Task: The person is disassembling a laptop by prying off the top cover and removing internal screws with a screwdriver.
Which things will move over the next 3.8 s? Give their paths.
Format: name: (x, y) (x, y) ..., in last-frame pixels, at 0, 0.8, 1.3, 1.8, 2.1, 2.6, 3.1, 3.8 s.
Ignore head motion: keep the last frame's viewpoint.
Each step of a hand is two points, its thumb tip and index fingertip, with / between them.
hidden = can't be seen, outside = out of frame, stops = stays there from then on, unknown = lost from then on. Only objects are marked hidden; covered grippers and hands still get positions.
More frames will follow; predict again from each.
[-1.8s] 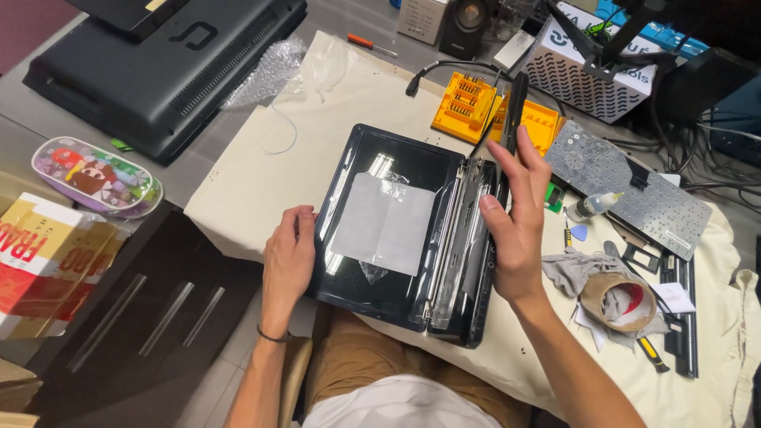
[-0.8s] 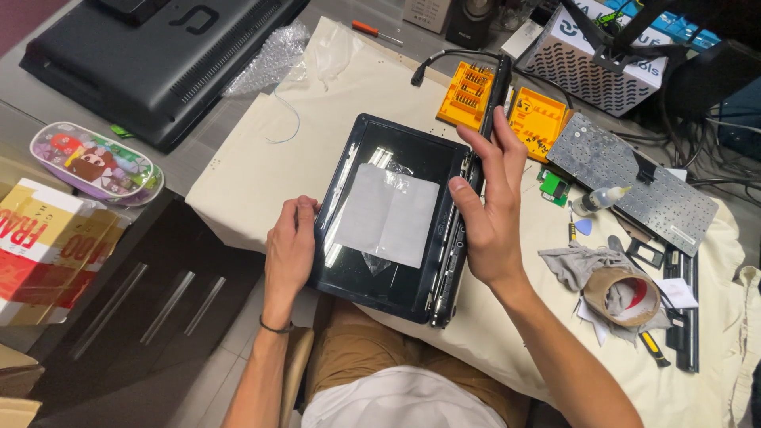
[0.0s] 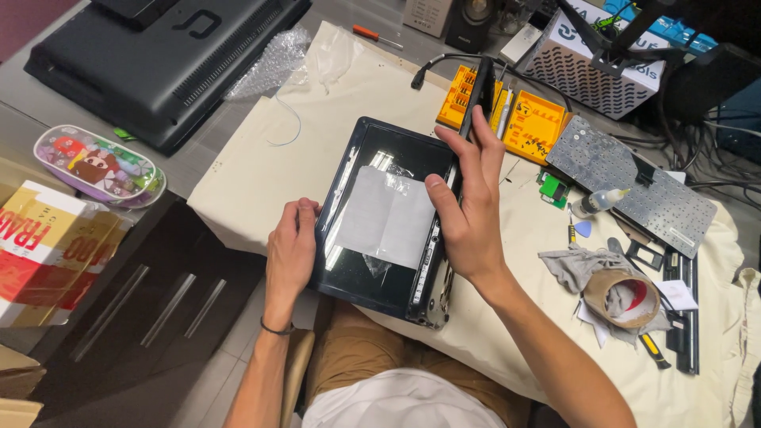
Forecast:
black laptop with exposed internals: (410, 216) (404, 212) (405, 211) (403, 208) (401, 208) (399, 205) stops
left hand: (303, 198)/(317, 208) (301, 199)/(317, 209) (300, 199)/(317, 210) (298, 199)/(317, 210) (297, 198)/(316, 209) (299, 200)/(318, 209) (298, 198)/(319, 209) (316, 251)/(295, 270)
right hand: (431, 179)/(437, 130) (390, 178)/(399, 132) (374, 177)/(385, 134) (361, 175)/(370, 134) (355, 176)/(365, 136) (345, 177)/(356, 139) (335, 176)/(347, 140) (503, 140)/(491, 133)

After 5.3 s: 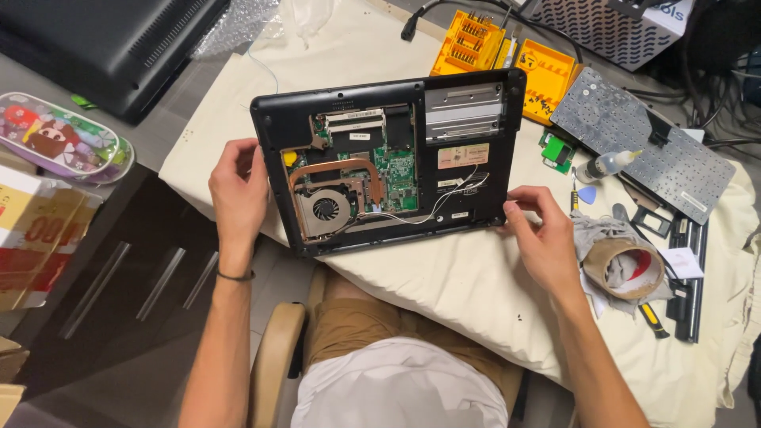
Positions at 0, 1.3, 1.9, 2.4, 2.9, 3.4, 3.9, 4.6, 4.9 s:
black and yellow screwdriver: (650, 316) (662, 327) (590, 331) (507, 259) stops
left hand: (261, 146)/(261, 143) (448, 310)/(455, 309) (437, 308)/(449, 300) (432, 305)/(447, 283) (425, 305)/(446, 285) stops
right hand: (508, 203)/(510, 196) (649, 331)/(662, 319) (582, 332)/(596, 327) (506, 263)/(514, 254) (508, 262)/(514, 259) (497, 253)/(513, 265) (510, 266)/(507, 261) (493, 253)/(498, 254) (494, 251)/(497, 248)

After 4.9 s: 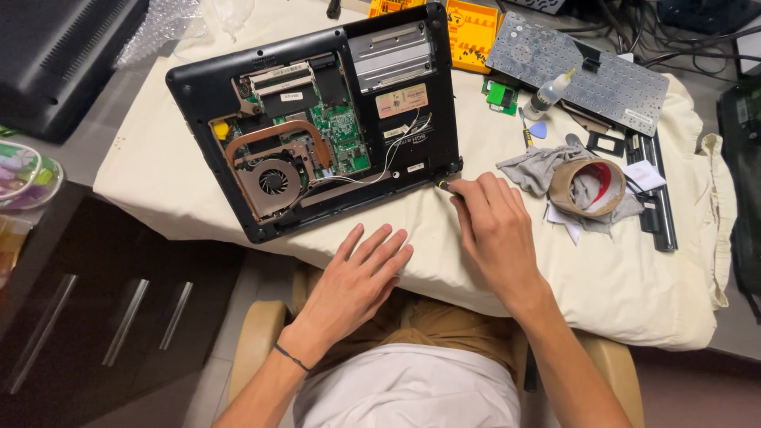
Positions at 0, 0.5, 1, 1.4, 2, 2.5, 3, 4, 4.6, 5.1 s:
black and yellow screwdriver: (459, 194) (458, 192) (458, 192) (457, 192) (458, 191) (460, 192) (460, 195) (426, 229) (412, 205) (407, 209)
left hand: (396, 279)/(416, 248) (395, 278)/(415, 247) (398, 276)/(415, 247) (400, 276)/(414, 247) (399, 274)/(409, 249) (400, 274)/(408, 248) (400, 274)/(410, 249) (368, 243)/(371, 237) (365, 242)/(364, 242) (367, 242)/(365, 243)
right hand: (453, 196)/(454, 190) (448, 190)/(456, 190) (451, 189)/(457, 189) (452, 193)/(457, 189) (453, 198)/(461, 189) (447, 197)/(461, 186) (465, 200)/(465, 199) (433, 230)/(444, 225) (413, 208)/(419, 210) (420, 214)/(402, 214)

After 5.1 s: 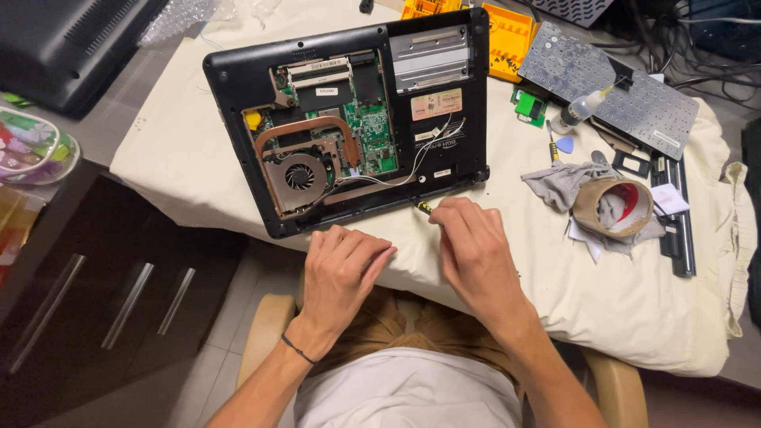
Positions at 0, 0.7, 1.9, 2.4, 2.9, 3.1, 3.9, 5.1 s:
black and yellow screwdriver: (436, 218) (437, 219) (439, 219) (434, 245) (425, 252) (420, 238) (387, 235) (376, 238)
left hand: (392, 247)/(389, 248) (390, 248)/(388, 249) (390, 249)/(388, 249) (388, 246)/(386, 244) (386, 246)/(386, 243) (387, 250)/(383, 249) (371, 250)/(370, 252) (360, 246)/(357, 245)
right hand: (449, 223)/(433, 223) (441, 224)/(435, 216) (439, 223)/(437, 223) (435, 249)/(443, 251) (424, 254)/(433, 252) (424, 242)/(431, 241) (382, 238)/(390, 240) (371, 246)/(378, 240)

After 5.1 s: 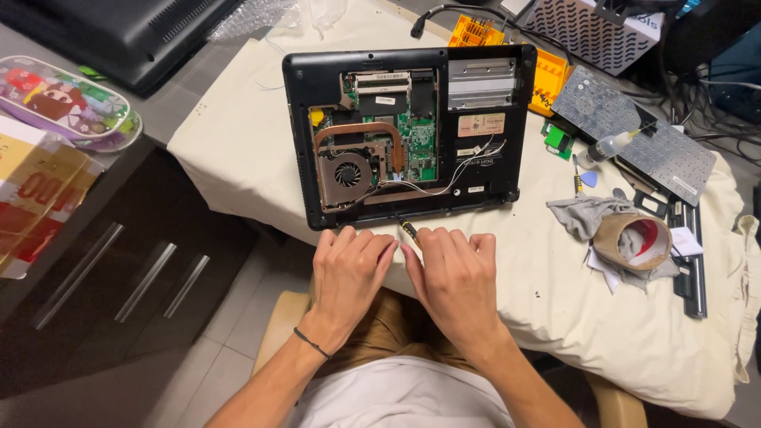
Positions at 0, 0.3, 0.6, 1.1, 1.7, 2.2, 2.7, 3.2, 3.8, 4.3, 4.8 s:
black and yellow screwdriver: (415, 238) (414, 237) (413, 238) (415, 238) (417, 237) (418, 236) (424, 239) (433, 260) (421, 253) (388, 245) (373, 247)
left hand: (393, 245)/(390, 245) (392, 245)/(389, 245) (394, 245)/(390, 244) (392, 245)/(389, 245) (393, 245)/(389, 245) (392, 245)/(389, 245) (394, 244)/(391, 244) (398, 242)/(393, 242) (379, 236)/(375, 244) (360, 247)/(358, 251) (345, 249)/(343, 252)
right hand: (409, 244)/(417, 239) (412, 247)/(412, 240) (412, 241)/(412, 242) (409, 240)/(414, 239) (419, 245)/(415, 242) (416, 240)/(419, 244) (424, 243)/(429, 254) (436, 258)/(446, 269) (416, 255)/(429, 253) (381, 246)/(387, 243) (366, 247)/(373, 249)

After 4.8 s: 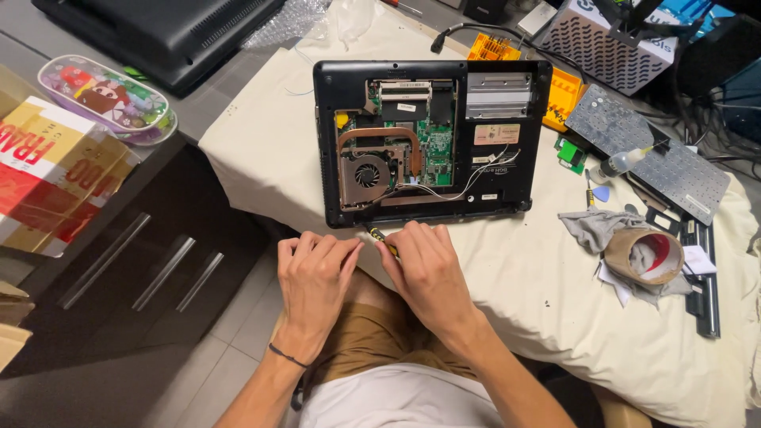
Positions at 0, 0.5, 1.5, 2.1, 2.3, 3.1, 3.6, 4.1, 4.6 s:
black and yellow screwdriver: (386, 244) (376, 246) (379, 241) (380, 242) (379, 243) (380, 242) (381, 243) (386, 243) (461, 264)
left hand: (359, 245)/(357, 248) (354, 242)/(352, 246) (355, 240)/(353, 245) (354, 241)/(352, 246) (354, 239)/(352, 245) (355, 243)/(353, 246) (354, 242)/(353, 247) (356, 242)/(356, 245) (393, 250)/(390, 250)
right hand: (379, 243)/(386, 246) (365, 246)/(383, 265) (376, 245)/(371, 243) (370, 245)/(373, 242) (382, 243)/(372, 239) (366, 250)/(374, 247) (370, 246)/(374, 242) (390, 248)/(387, 252) (462, 267)/(473, 264)

